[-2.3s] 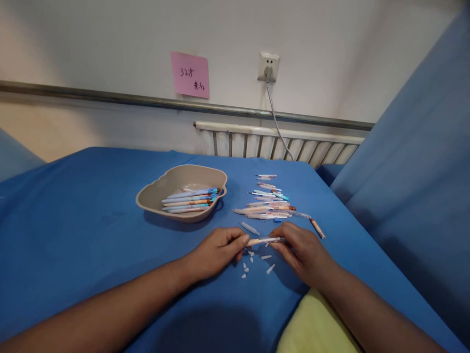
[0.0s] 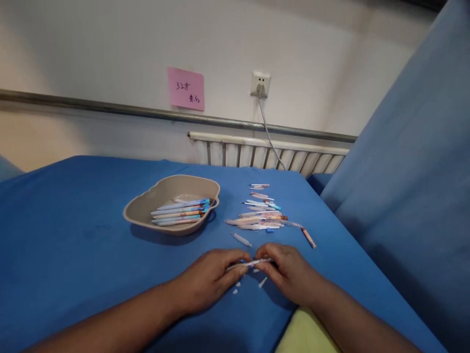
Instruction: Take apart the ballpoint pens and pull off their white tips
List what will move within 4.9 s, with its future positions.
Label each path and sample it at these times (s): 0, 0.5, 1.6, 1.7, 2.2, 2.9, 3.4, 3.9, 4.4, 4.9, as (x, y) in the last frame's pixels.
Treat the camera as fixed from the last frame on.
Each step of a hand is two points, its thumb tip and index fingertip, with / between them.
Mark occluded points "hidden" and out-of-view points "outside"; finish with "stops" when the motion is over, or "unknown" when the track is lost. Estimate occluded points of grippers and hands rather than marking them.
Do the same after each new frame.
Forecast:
pen lower barrel with white refill: (238, 266) (242, 256) (237, 241) (240, 246) (242, 252) (239, 244) (242, 252) (237, 257) (234, 261) (234, 255)
clear patterned pen upper barrel: (260, 261) (265, 252) (282, 243) stops
orange pen upper barrel: (308, 237) (308, 237) (299, 224) (284, 230) (267, 238) (266, 248) (266, 240) (260, 250) (259, 254) (252, 254)
left hand: (248, 269)/(252, 274) (245, 261)/(249, 267) (241, 245)/(241, 252) (242, 248)/(243, 254) (244, 255)/(247, 261) (241, 247)/(244, 250) (244, 255)/(247, 260) (245, 262)/(246, 254) (246, 264)/(240, 266) (240, 246)/(240, 261)
right hand: (259, 266)/(258, 265) (265, 254)/(264, 257) (294, 221)/(294, 224) (284, 223)/(284, 228) (270, 234)/(272, 237) (266, 240)/(267, 241) (270, 234)/(271, 238) (260, 253)/(264, 252) (259, 255)/(262, 258) (260, 251)/(262, 259)

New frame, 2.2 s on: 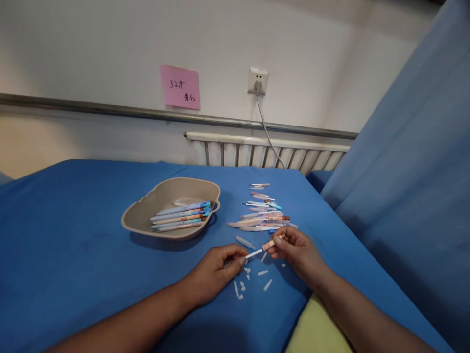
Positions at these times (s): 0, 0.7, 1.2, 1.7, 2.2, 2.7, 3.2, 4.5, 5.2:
pen lower barrel with white refill: (246, 257) (242, 249) (246, 257) (241, 263) (238, 267) (238, 261) (240, 256) (244, 257) (255, 262)
orange pen upper barrel: (272, 243) (270, 253) (271, 245) (265, 255) (265, 259) (257, 259) (258, 255) (261, 255) (273, 251)
left hand: (249, 261)/(252, 266) (245, 252)/(248, 254) (249, 261)/(252, 265) (250, 268)/(250, 259) (251, 270)/(245, 271) (244, 251)/(244, 266) (243, 246)/(238, 263) (248, 251)/(242, 267) (262, 265)/(252, 272)
right hand: (274, 238)/(276, 241) (270, 243)/(271, 244) (274, 239)/(274, 241) (265, 257)/(268, 256) (264, 260)/(266, 262) (264, 256)/(266, 263) (268, 251)/(268, 257) (267, 254)/(267, 258) (266, 256)/(265, 256)

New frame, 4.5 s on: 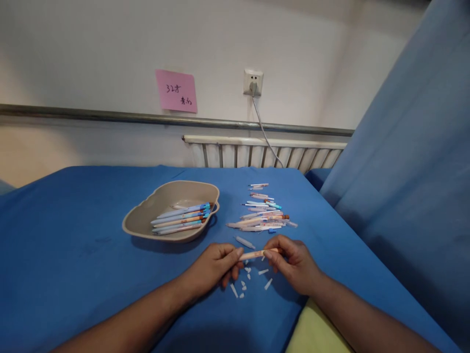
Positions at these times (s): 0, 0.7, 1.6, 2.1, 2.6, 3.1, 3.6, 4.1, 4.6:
pen lower barrel with white refill: (244, 257) (254, 261) (255, 263) (236, 246) (227, 244) (233, 248) (238, 251) (244, 255) (245, 257)
orange pen upper barrel: (261, 254) (271, 249) (273, 256) (244, 235) (234, 237) (242, 251) (251, 247) (254, 249) (255, 250)
small white plastic pen piece: hidden hidden hidden hidden hidden (254, 248) (266, 241) (265, 241) (266, 238)
left hand: (247, 251)/(242, 266) (261, 264)/(253, 271) (261, 270)/(258, 276) (243, 252)/(246, 247) (233, 247)/(236, 241) (242, 250)/(248, 243) (249, 252)/(254, 250) (250, 258)/(258, 254) (253, 258)/(258, 265)
right hand: (267, 253)/(267, 257) (265, 255)/(264, 255) (266, 264)/(265, 266) (262, 271)/(258, 265) (235, 291)/(228, 290) (262, 250)/(258, 253) (274, 241)/(270, 242) (270, 241)/(267, 244) (266, 237)/(266, 239)

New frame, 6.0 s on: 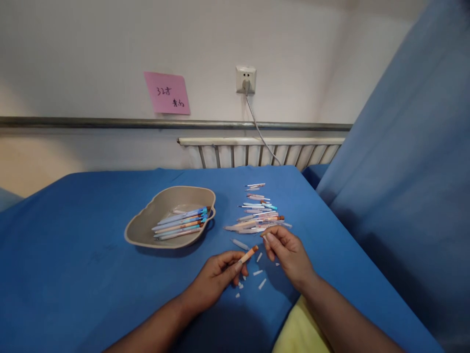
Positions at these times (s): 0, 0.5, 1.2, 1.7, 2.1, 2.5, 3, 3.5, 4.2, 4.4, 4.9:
pen lower barrel with white refill: (240, 262) (237, 261) (237, 260) (238, 263) (239, 262) (239, 264) (241, 267) (233, 255) (231, 250) (229, 251) (233, 255)
orange pen upper barrel: (250, 254) (247, 254) (247, 254) (248, 257) (248, 254) (249, 257) (251, 260) (241, 245) (238, 242) (236, 241) (241, 246)
small white plastic pen piece: (264, 237) (258, 248) (257, 247) (258, 249) (258, 246) (259, 249) (261, 252) (249, 234) (246, 232) (247, 233) (250, 236)
left hand: (247, 264)/(252, 267) (243, 264)/(251, 262) (243, 264)/(250, 260) (244, 265)/(250, 265) (245, 263)/(251, 266) (244, 266)/(252, 268) (247, 267)/(251, 280) (239, 254)/(245, 254) (238, 252)/(236, 253) (238, 250)/(236, 252) (242, 257)/(239, 258)
right hand: (267, 234)/(264, 240) (262, 247)/(263, 250) (259, 248)/(258, 250) (258, 247)/(262, 253) (262, 242)/(262, 247) (259, 246)/(262, 252) (261, 248)/(264, 257) (291, 220)/(293, 228) (271, 238)/(267, 232) (269, 238)/(267, 235) (272, 227)/(267, 227)

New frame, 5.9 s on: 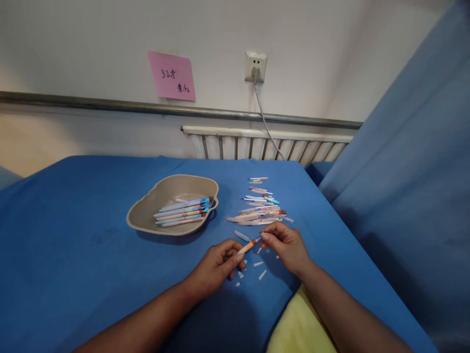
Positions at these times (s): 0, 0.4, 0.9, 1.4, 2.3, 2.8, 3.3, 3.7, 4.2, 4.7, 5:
pen lower barrel with white refill: (239, 254) (241, 258) (242, 254) (242, 257) (240, 257) (239, 260) (214, 263) (173, 207) hidden hidden hidden
orange pen upper barrel: (248, 247) (251, 252) (250, 248) (251, 250) (249, 249) (249, 252) (226, 232) (187, 200) hidden hidden hidden
blue pen end cap: (262, 235) (263, 236) (263, 236) (263, 239) (262, 237) (262, 244) (234, 211) (201, 192) hidden hidden hidden
left hand: (247, 255)/(246, 259) (249, 260)/(248, 264) (247, 254)/(249, 264) (249, 256)/(251, 265) (247, 255)/(250, 266) (250, 262)/(248, 263) (230, 240)/(231, 241) (187, 204)/(189, 204) (183, 211)/(180, 214) (193, 204)/(194, 202) (237, 241)/(242, 240)
right hand: (261, 234)/(262, 236) (262, 235)/(271, 248) (270, 230)/(264, 233) (267, 233)/(265, 240) (272, 227)/(264, 236) (264, 235)/(262, 243) (292, 213)/(276, 220) (286, 219)/(271, 226) (284, 220)/(271, 227) (298, 206)/(293, 211) (285, 218)/(283, 222)

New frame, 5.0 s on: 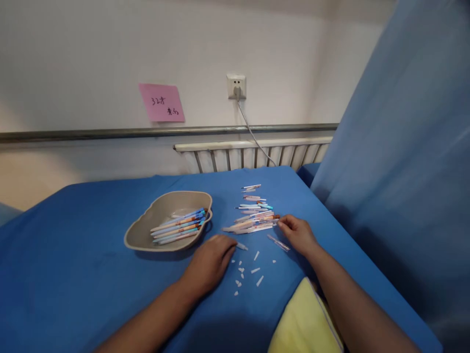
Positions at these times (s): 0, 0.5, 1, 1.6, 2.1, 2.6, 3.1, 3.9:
translucent grey pen grip section: (241, 246) (241, 246) (238, 247) (234, 247) (232, 240) (231, 240) (235, 239) (240, 245)
white pen refill: hidden hidden hidden (257, 227) (256, 230) (261, 226) (258, 231) (257, 246)
white pen refill with dark tip: hidden (256, 230) (257, 237) (254, 241) (254, 241) (254, 241) (254, 241) hidden
left hand: (233, 250)/(238, 250) (242, 248)/(246, 247) (237, 251)/(240, 250) (236, 249)/(239, 248) (235, 241)/(237, 242) (232, 238)/(234, 239) (237, 242)/(237, 240) (247, 251)/(249, 250)
right hand: (278, 223)/(277, 227) (271, 233)/(264, 229) (265, 238)/(266, 237) (268, 236)/(264, 237) (263, 234)/(263, 239) (270, 226)/(271, 228) (268, 226)/(267, 233) (256, 247)/(253, 248)

